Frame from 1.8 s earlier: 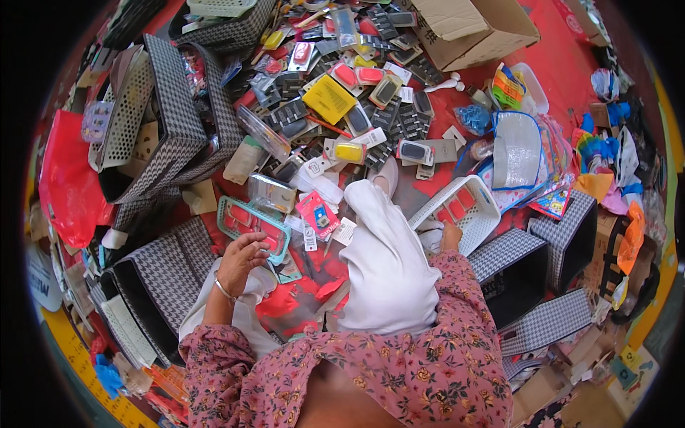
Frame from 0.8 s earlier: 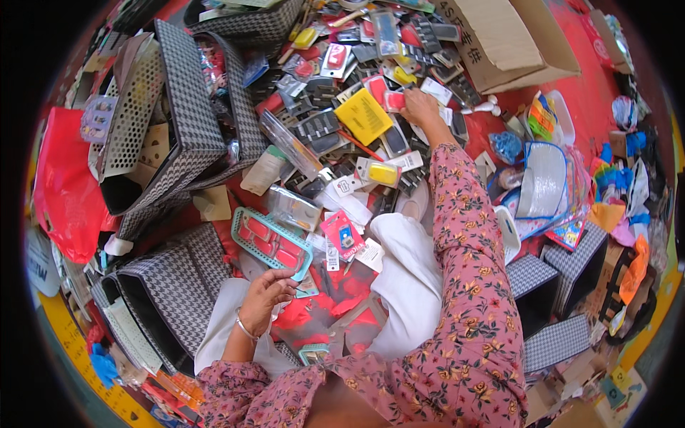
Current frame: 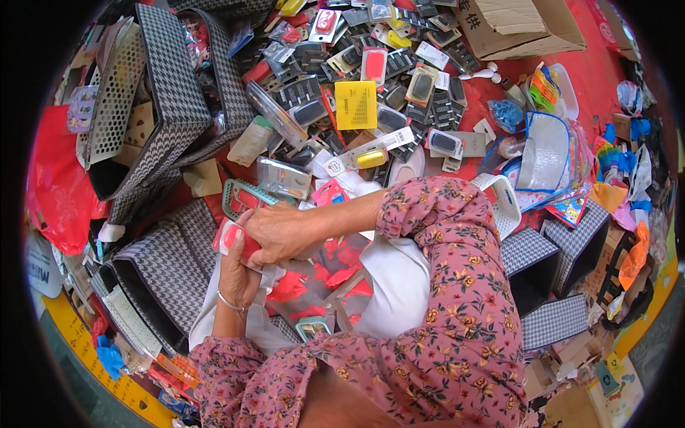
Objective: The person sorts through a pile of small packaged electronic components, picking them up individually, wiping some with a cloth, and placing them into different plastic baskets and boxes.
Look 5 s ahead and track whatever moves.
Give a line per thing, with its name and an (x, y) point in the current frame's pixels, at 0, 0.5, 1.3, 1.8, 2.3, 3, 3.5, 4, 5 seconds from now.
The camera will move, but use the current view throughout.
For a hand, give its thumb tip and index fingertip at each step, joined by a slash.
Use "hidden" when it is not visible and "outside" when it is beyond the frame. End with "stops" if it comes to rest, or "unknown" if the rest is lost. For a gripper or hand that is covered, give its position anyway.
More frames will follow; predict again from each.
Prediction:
grey-white wiping cloth: hidden (358, 75) (333, 198) (418, 102) (425, 126) (223, 216) (249, 154) (193, 215) (287, 234)
red item in carded blister pack: (239, 243) (251, 251) (255, 256) (255, 257) (256, 259) (209, 235) (225, 258) (206, 232) (233, 282)
red item in carded blister pack: (374, 65) (376, 57) (317, 174) (324, 177) stops
left hand: (235, 231)/(249, 214) (250, 239)/(261, 221) (256, 243)/(269, 228) (260, 242)/(270, 229) (248, 241)/(268, 228) (174, 212)/(220, 183) (183, 222)/(231, 208) (176, 205)/(197, 187) (228, 254)/(248, 235)
right hand: (255, 258)/(269, 236) (363, 68)/(387, 51) (318, 171)/(325, 150) (422, 88)/(430, 88) (422, 97)/(412, 92) (191, 187)/(214, 175) (225, 141)/(241, 128) (202, 226)/(209, 206) (225, 209)/(252, 201)

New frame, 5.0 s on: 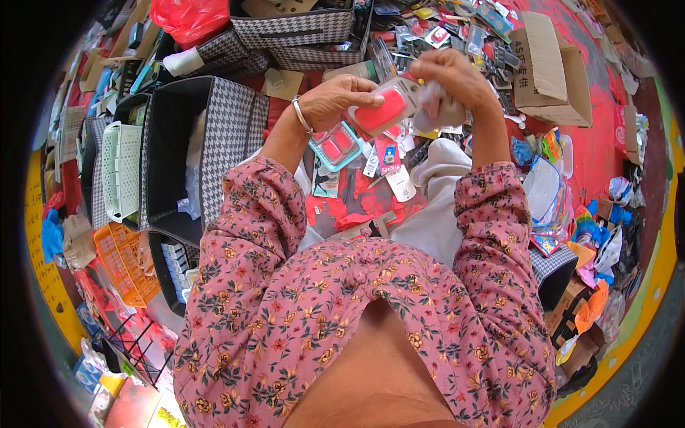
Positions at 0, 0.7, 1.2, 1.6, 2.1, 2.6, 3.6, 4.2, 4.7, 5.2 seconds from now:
grey-white wiping cloth: (437, 105) (425, 67) (428, 46) (445, 77) (358, 111) (516, 196) hidden (413, 125) (406, 121) (394, 116)
red item in carded blister pack: (382, 109) (349, 65) (379, 84) (370, 81) (345, 41) (524, 154) (481, 210) hidden hidden hidden
red item in carded blister pack: (393, 132) (393, 132) (393, 132) (393, 132) (393, 132) (393, 132) (393, 132) (393, 132) (388, 126) (374, 85)
left hand: (381, 94)/(389, 99) (344, 58)/(355, 60) (380, 84)/(383, 81) (368, 75)/(374, 77) (330, 40)/(342, 38) (350, 68)/(366, 68) (337, 82)/(342, 81) (306, 59)/(309, 54) (300, 67)/(305, 61) (370, 75)/(388, 85)
right hand: (417, 64)/(422, 77) (435, 39)/(431, 44) (434, 35)/(435, 35) (436, 43)/(442, 50) (361, 67)/(358, 67) (529, 171)/(523, 168) (466, 217)/(464, 221) (402, 118)/(407, 109) (378, 112)/(389, 111) (384, 66)/(387, 82)

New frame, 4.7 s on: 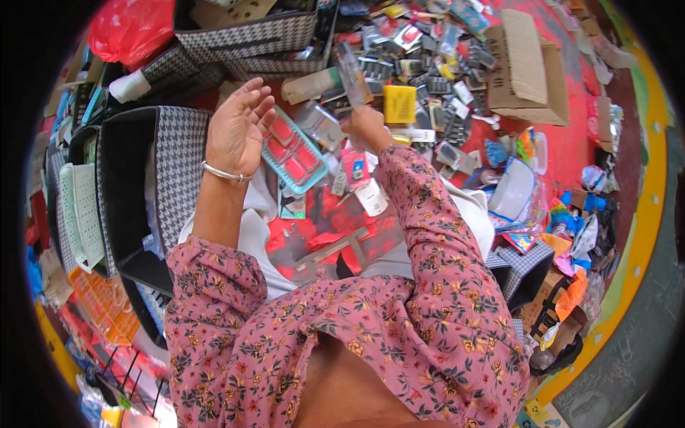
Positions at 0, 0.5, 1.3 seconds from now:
grey-white wiping cloth: (374, 139) (363, 144) (402, 76)
red item in carded blister pack: (354, 141) (340, 112) (332, 114)
left hand: (252, 93)/(259, 83) (335, 100)/(356, 106) (315, 90)/(349, 107)
right hand: (343, 126)/(355, 122) (351, 87)/(355, 102) (403, 40)/(410, 41)

